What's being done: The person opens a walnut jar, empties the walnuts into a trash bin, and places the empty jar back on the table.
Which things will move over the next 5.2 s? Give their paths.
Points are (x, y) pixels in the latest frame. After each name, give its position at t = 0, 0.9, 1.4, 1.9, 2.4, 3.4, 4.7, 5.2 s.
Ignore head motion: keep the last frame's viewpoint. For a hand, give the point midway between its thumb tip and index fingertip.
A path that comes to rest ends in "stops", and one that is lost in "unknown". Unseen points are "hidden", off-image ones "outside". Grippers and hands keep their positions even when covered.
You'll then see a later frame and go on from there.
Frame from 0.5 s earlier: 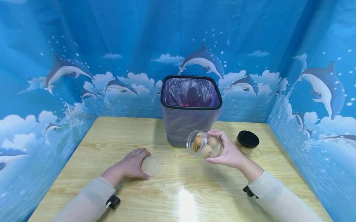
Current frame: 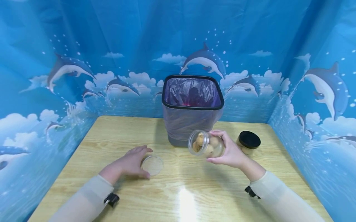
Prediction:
clear plastic jar: (206, 144) (211, 141) (211, 140) (213, 138) (218, 136) (239, 107) (233, 91) (231, 89)
bunch of walnuts: (206, 144) (211, 142) (211, 140) (212, 139) (217, 136) (237, 107) (231, 92) (229, 91)
left hand: (150, 163) (159, 122) (166, 103) (172, 97) unknown
right hand: (210, 147) (215, 145) (216, 143) (217, 142) (221, 139) (243, 110) (235, 92) (231, 90)

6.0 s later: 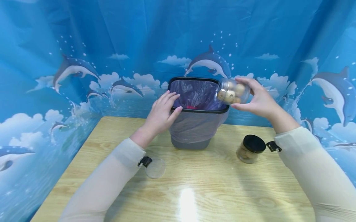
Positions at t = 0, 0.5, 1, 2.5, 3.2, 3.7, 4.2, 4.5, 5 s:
bunch of walnuts: (231, 94) (231, 95) (232, 94) (229, 94) (229, 93) (228, 94) (229, 93) (217, 99) hidden

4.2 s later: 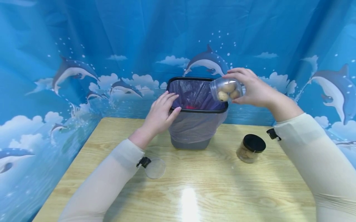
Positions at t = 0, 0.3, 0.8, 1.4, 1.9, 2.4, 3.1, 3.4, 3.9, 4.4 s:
clear plastic jar: (227, 89) (226, 90) (228, 90) (227, 93) (228, 93) (228, 92) (227, 89) (228, 91) (233, 93) (236, 96)
bunch of walnuts: (228, 93) (216, 99) hidden hidden hidden hidden hidden hidden hidden hidden
right hand: (228, 90) (228, 90) (229, 90) (228, 92) (229, 93) (229, 92) (229, 90) (230, 90) (235, 93) (238, 97)

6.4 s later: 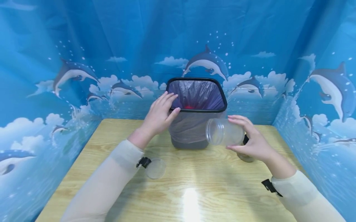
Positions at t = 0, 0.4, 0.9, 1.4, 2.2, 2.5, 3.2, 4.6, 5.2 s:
clear plastic jar: (225, 132) (220, 140) (214, 147) (209, 153) stops
right hand: (228, 135) (223, 142) (217, 149) (212, 154) stops

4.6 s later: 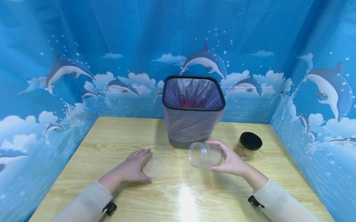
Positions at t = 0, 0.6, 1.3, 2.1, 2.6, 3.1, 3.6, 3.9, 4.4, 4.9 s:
clear plastic jar: (206, 155) (207, 155) (207, 154) (208, 154) (207, 154) (205, 153) (201, 153) (199, 153) stops
clear round jar lid: (152, 167) (153, 167) (153, 167) (155, 163) (159, 161) (162, 157) (166, 156) (169, 155) (173, 157) (174, 157)
left hand: (152, 166) (152, 167) (152, 166) (154, 161) (159, 159) (164, 156) (168, 154) (171, 154) (177, 156) (178, 156)

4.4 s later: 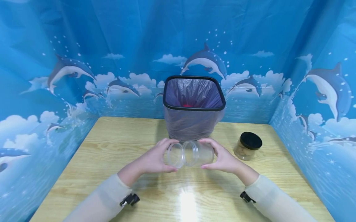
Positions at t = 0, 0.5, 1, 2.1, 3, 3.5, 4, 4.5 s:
clear round jar lid: (174, 156) (175, 156) (175, 155) (184, 154) (185, 153) stops
left hand: (177, 156) (179, 155) (180, 154) (186, 154) (189, 153) (190, 154) (189, 155) (188, 150)

